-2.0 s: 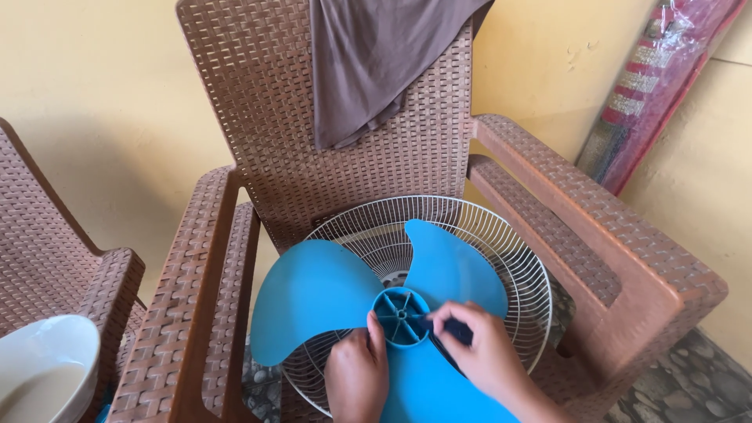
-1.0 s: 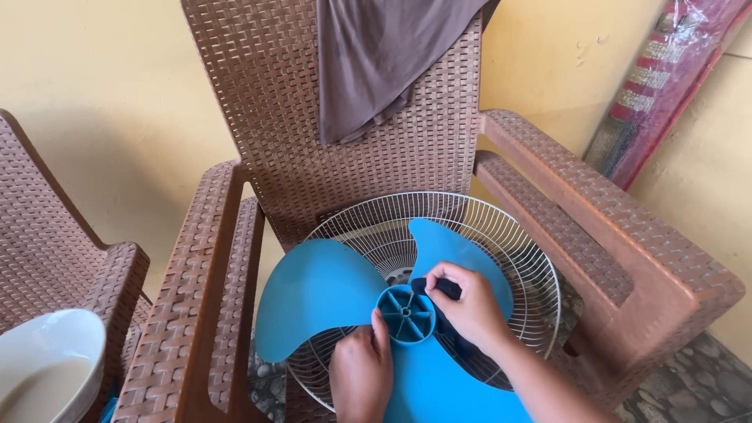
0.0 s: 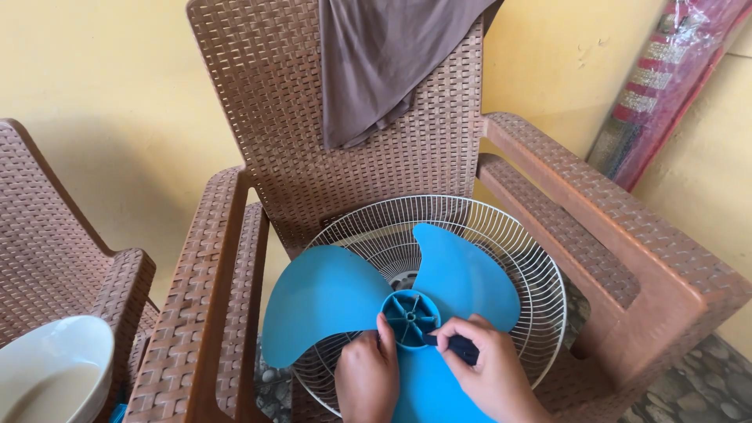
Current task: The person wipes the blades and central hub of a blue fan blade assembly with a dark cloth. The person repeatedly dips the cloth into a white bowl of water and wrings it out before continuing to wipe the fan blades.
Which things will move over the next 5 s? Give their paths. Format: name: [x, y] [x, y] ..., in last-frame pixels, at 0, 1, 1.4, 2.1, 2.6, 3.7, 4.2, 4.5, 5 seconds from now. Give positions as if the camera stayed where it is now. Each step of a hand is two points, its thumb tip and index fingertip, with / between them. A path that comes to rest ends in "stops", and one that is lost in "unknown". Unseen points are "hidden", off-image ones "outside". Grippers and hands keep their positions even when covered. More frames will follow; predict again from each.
dark navy cleaning cloth: [463, 348] [455, 350] [442, 295] [473, 341] [468, 348] [463, 320] [415, 290] stops
right hand: [446, 350]/[451, 345] [443, 350]/[446, 345] [429, 297]/[430, 293] [455, 349]/[455, 344] [450, 345]/[452, 344] [448, 319]/[452, 315] [401, 295]/[400, 292] [400, 301]/[397, 298] [405, 302]/[404, 300]

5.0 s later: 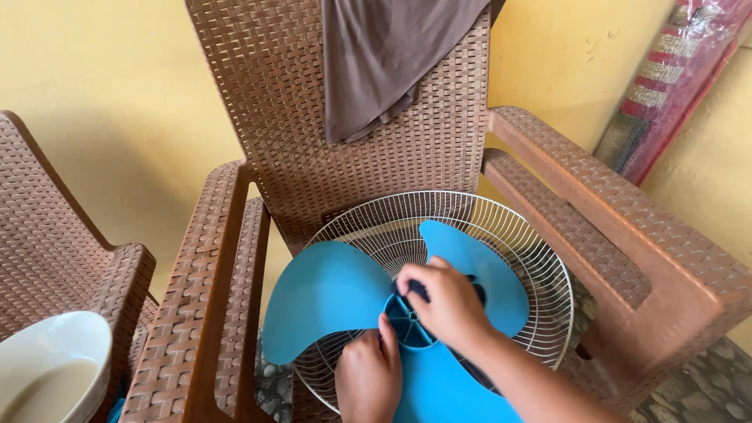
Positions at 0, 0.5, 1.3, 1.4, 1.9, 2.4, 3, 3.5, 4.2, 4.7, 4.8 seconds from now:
blue fan blade assembly: [411, 320] [414, 315] [411, 314] [414, 319] [402, 314] [390, 263] [407, 280] [389, 302] [323, 322] stops
dark navy cleaning cloth: [419, 290] [462, 328] [462, 320] [466, 343] [488, 328] [516, 333] [602, 285] [556, 284] [361, 262] outside outside
left hand: [384, 318]/[385, 354] [384, 317]/[387, 353] [383, 316]/[385, 351] [384, 318]/[386, 351] [379, 313]/[377, 322] [380, 250]/[332, 255] [348, 278]/[316, 283] [402, 317]/[350, 292] [321, 254]/[361, 278] outside outside
right hand: [407, 299]/[406, 297] [446, 325]/[451, 319] [447, 332]/[449, 326] [445, 335]/[448, 330] [450, 321]/[463, 301] [484, 344]/[445, 336] [566, 261]/[542, 258] [530, 277]/[541, 261] [323, 236]/[313, 196] outside outside

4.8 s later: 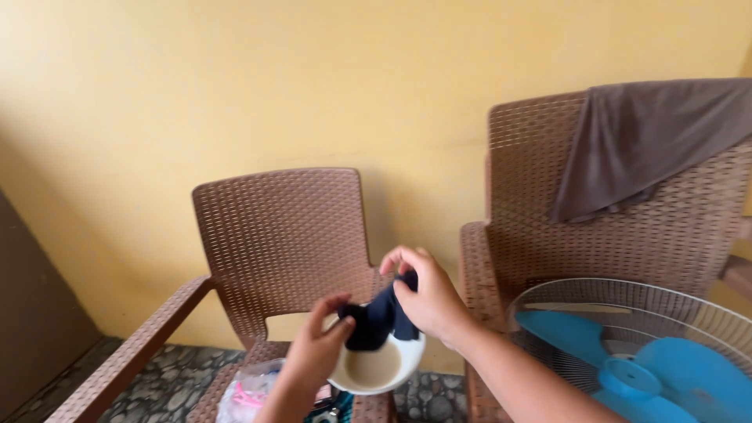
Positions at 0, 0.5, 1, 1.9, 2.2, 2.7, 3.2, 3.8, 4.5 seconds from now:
dark navy cleaning cloth: [378, 317] [363, 356] [372, 327] [368, 346] [367, 351] [370, 309] [370, 314] [366, 320] [373, 312]
left hand: [351, 319]/[350, 297] [379, 382]/[340, 320] [377, 363]/[352, 322] [380, 379]/[356, 334] [382, 376]/[350, 326] [349, 307]/[344, 300] [350, 299]/[363, 300] [343, 288]/[361, 323] [360, 281]/[356, 313]
right hand: [395, 288]/[385, 274] [389, 372]/[374, 341] [363, 303]/[368, 306] [382, 337]/[376, 332] [380, 360]/[370, 336] [380, 325]/[384, 312] [378, 319]/[371, 289] [371, 308]/[360, 294] [377, 317]/[375, 314]

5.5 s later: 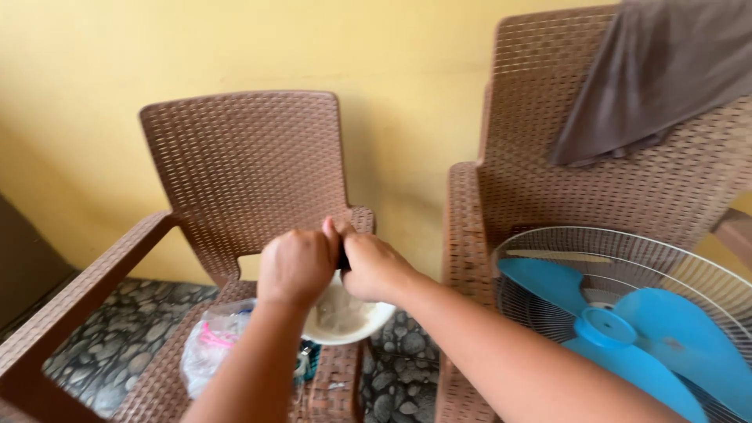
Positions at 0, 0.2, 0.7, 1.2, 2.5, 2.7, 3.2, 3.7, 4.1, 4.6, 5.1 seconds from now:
blue fan blade assembly: [607, 327] [607, 327] [607, 327] [594, 332] stops
dark navy cleaning cloth: [342, 254] [385, 228] [729, 315] [619, 320] [592, 316] [603, 335] [606, 332] [610, 327] [606, 337] [610, 333] [612, 334]
left hand: [333, 221]/[319, 259] [361, 186]/[356, 202] [599, 282]/[573, 266] [640, 381]/[556, 318] [641, 375]/[550, 328] [639, 375]/[552, 325] [640, 375]/[551, 325] [638, 376]/[550, 323] [639, 379]/[550, 326] [641, 378]/[551, 331] [638, 377]/[550, 324]
right hand: [351, 270]/[343, 248] [375, 252]/[379, 212] [716, 311]/[705, 285] [612, 327]/[615, 297] [606, 328]/[592, 310] [605, 339]/[586, 316] [607, 337]/[592, 314] [608, 335]/[598, 315] [608, 342]/[591, 319] [612, 339]/[595, 318] [614, 342]/[595, 319]

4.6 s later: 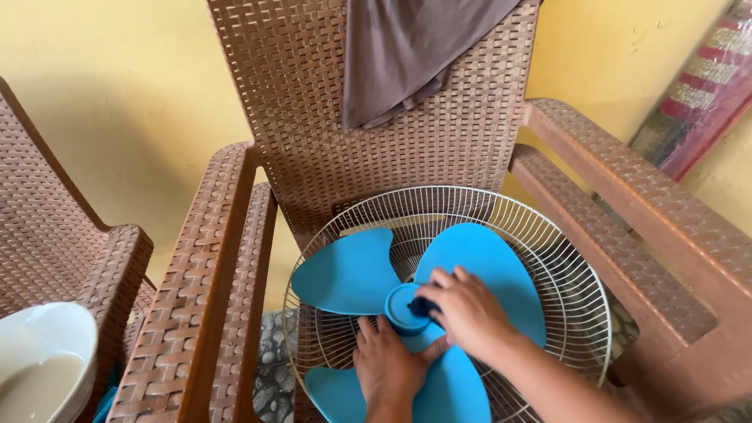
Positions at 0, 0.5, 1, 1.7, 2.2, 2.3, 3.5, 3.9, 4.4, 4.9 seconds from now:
dark navy cleaning cloth: [423, 305] [423, 306] [430, 301] [411, 291] [407, 292] [407, 302] [416, 293] [419, 308] [429, 309] [409, 304]
right hand: [426, 311]/[409, 293] [426, 315]/[407, 295] [422, 315]/[407, 292] [432, 302]/[417, 281] [424, 302]/[412, 282] [420, 309]/[405, 290] [415, 302]/[414, 285] [422, 316]/[404, 304] [425, 311]/[405, 300] [403, 315]/[396, 293]

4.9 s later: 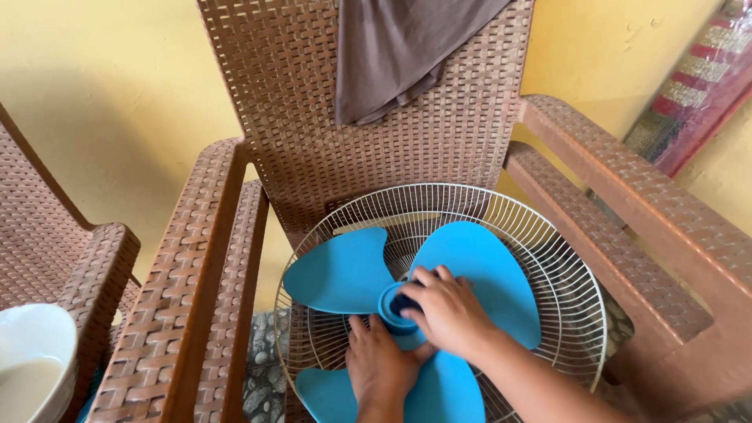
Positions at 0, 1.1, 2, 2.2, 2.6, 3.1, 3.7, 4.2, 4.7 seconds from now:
blue fan blade assembly: [401, 305] [402, 303] [438, 263] [427, 279] [416, 254] [412, 257] [409, 260] [416, 256] [427, 250]
dark navy cleaning cloth: [404, 305] [433, 295] [483, 299] [481, 309] [447, 301] [417, 336] [385, 349] [434, 364] [436, 362]
left hand: [435, 350]/[370, 316] [437, 341]/[371, 312] [321, 326]/[295, 311] [341, 333]/[324, 312] [387, 351]/[311, 337] [413, 395]/[345, 340] [415, 393]/[350, 345] [421, 393]/[355, 342] [425, 388]/[369, 339]
right hand: [397, 317]/[391, 295] [418, 297]/[438, 279] [461, 309]/[482, 284] [465, 318]/[492, 282] [460, 321]/[452, 289] [423, 356]/[409, 331] [395, 350]/[380, 330] [440, 367]/[425, 346] [448, 378]/[431, 359]

